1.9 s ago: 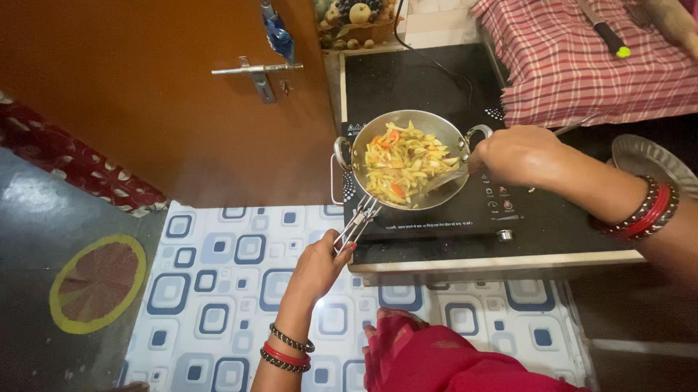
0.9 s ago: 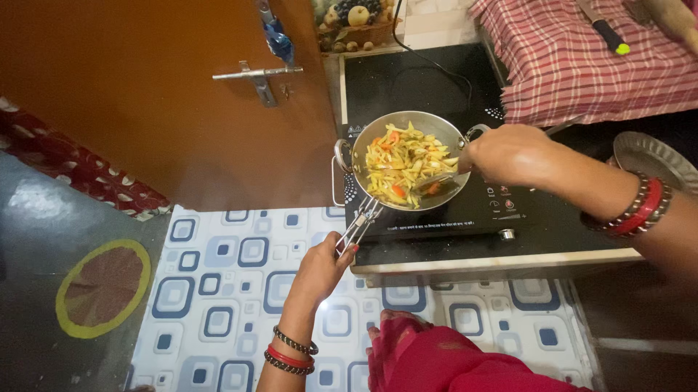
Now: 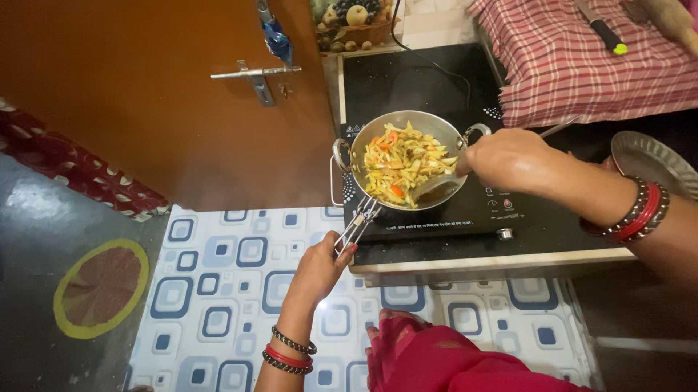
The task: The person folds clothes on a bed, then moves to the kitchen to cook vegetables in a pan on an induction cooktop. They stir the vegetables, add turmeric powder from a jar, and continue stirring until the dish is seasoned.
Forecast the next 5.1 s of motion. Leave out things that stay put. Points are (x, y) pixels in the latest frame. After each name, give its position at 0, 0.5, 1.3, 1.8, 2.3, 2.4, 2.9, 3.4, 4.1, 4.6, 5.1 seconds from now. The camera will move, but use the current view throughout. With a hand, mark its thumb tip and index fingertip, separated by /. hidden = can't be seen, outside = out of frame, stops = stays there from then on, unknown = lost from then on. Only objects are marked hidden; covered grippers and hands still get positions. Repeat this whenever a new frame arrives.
steel ladle: (458, 174) (458, 171) (444, 140) (463, 154) (472, 138) (486, 121) (470, 148) (488, 159) outside outside outside
steel pan tongs: (356, 228) (357, 227) (358, 227) (356, 232) (333, 233) (334, 230) (343, 223) (420, 219) (679, 197) (616, 156) outside
left hand: (355, 248)/(339, 250) (355, 247)/(341, 249) (354, 251)/(341, 238) (349, 258)/(338, 250) (336, 257)/(323, 256) (338, 255)/(325, 254) (349, 246)/(339, 237) (402, 235)/(388, 232) (565, 214)/(545, 208) (545, 182)/(526, 167) outside
right hand: (493, 175)/(460, 175) (494, 173)/(460, 171) (466, 148)/(443, 144) (486, 160)/(466, 154) (491, 151)/(475, 130) (501, 137)/(488, 114) (486, 166)/(477, 143) (483, 175)/(471, 156) (687, 190)/(686, 165) outside outside

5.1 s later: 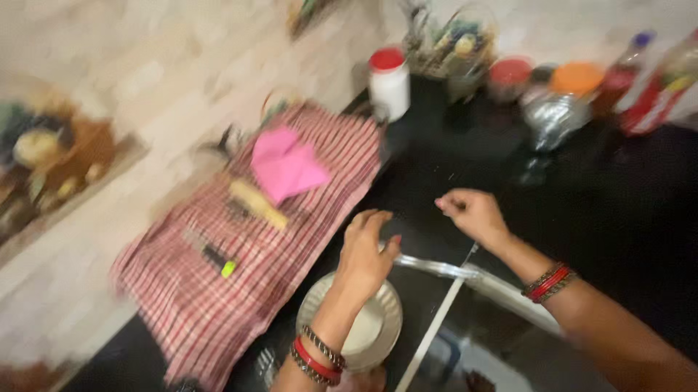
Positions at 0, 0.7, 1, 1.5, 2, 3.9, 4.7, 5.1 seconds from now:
textured turmeric jar: hidden hidden hidden hidden hidden (393, 140) outside outside
left hand: (395, 238)/(386, 212) outside outside outside outside (348, 210)/(390, 159) outside outside
right hand: (441, 206)/(443, 201) outside outside outside outside unknown

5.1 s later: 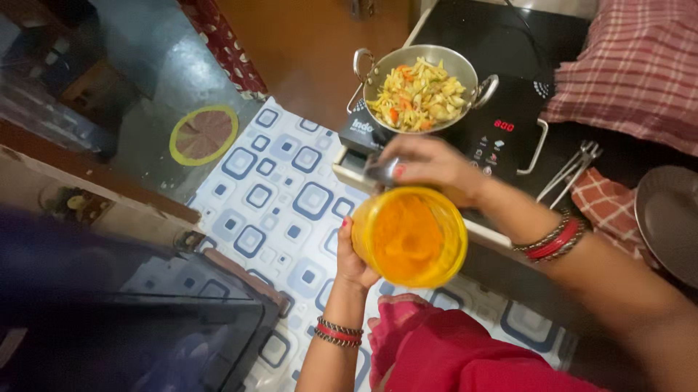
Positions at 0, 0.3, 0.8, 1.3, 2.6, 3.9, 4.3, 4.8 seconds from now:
textured turmeric jar: (408, 236) (385, 209) (348, 155) (338, 141) (314, 126) (600, 246) outside outside
black jar lid: (390, 170) (353, 171) (315, 133) (310, 119) (281, 110) (615, 176) outside hidden
small orange plastic spoon: hidden hidden (373, 125) (363, 127) (454, 62) (644, 272) hidden hidden
left hand: (344, 217)/(379, 199) (326, 208)/(351, 191) (300, 162)/(325, 150) (296, 145)/(308, 131) (270, 135)/(294, 123) (544, 189)/(577, 202) outside outside
right hand: (396, 171)/(379, 158) (404, 151)/(396, 144) (381, 126)/(376, 120) (369, 123)/(363, 121) (470, 58)/(472, 53) (626, 164)/(590, 153) outside unknown

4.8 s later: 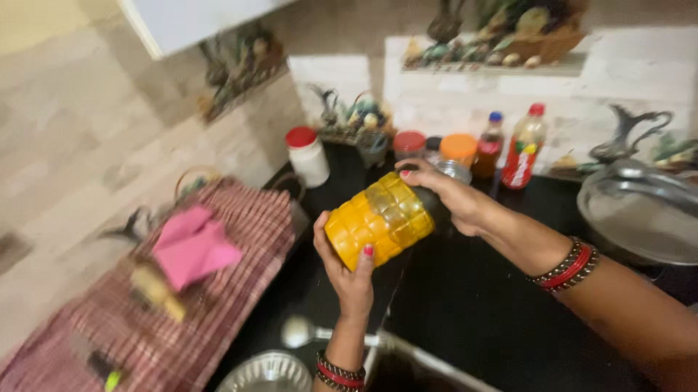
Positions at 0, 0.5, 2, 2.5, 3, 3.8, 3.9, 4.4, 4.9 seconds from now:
textured turmeric jar: (377, 221) outside outside outside outside hidden hidden hidden hidden
left hand: (368, 243)/(322, 215) (386, 1)/outside outside outside (395, 28)/outside outside outside unknown
right hand: (407, 174)/(396, 166) outside unknown

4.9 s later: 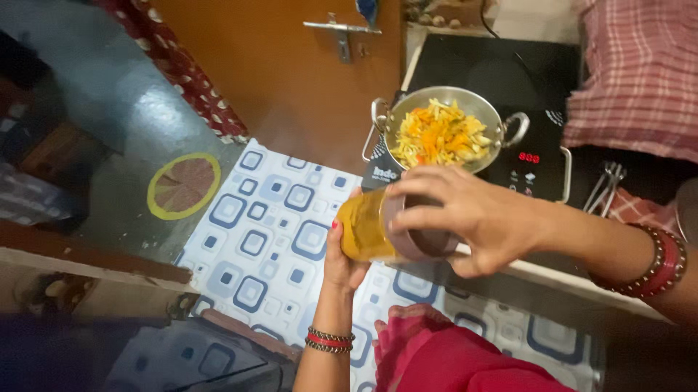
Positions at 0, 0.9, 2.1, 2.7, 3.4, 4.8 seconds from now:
smooth clear spice jar: (380, 225) (378, 224) (380, 201) (351, 187) (341, 194) (342, 195)
brown jar lid: (425, 223) (347, 184) (340, 181) (312, 172) (302, 179) (302, 179)
orange plastic spoon: hidden (381, 224) (389, 192) (467, 108) (454, 96) (483, 103)
left hand: (335, 220)/(358, 190) (318, 222)/(349, 204) (333, 209)/(344, 190) (307, 202)/(329, 181) (296, 210)/(320, 189) (295, 208)/(319, 187)
right hand: (457, 262)/(398, 224) (390, 168)/(379, 155) (421, 179)/(408, 178) (509, 101)/(500, 97) (481, 100)/(476, 98) (507, 92)/(502, 91)

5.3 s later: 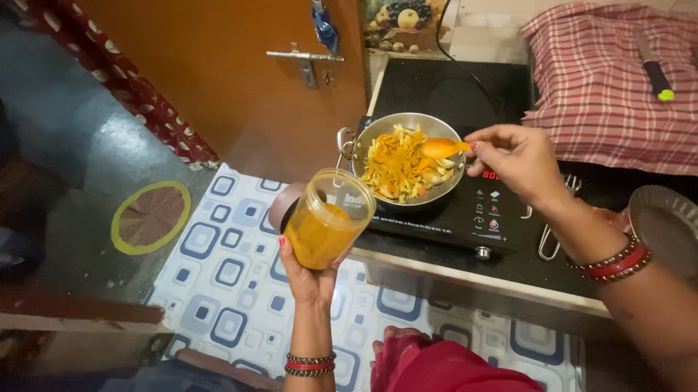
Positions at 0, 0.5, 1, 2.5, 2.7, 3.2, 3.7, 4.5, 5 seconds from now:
smooth clear spice jar: (327, 220) (361, 228) (368, 227) (343, 223) (390, 229) (610, 304) outside outside outside
brown jar lid: (285, 207) (320, 208) (327, 204) (301, 206) (353, 200) (645, 234) outside outside outside
orange plastic spoon: (445, 148) (363, 229) (369, 225) (449, 151) (416, 207) (643, 317) hidden hidden hidden
left hand: (282, 236)/(305, 213) (311, 239)/(329, 218) (319, 235)/(328, 211) (293, 239)/(320, 215) (335, 234)/(366, 216) (540, 258)/(572, 252) outside outside outside
right hand: (476, 148)/(468, 141) (393, 210)/(383, 209) (403, 205)/(393, 205) (489, 146)/(479, 140) (472, 181)/(458, 164) (647, 233)/(594, 210) outside outside outside

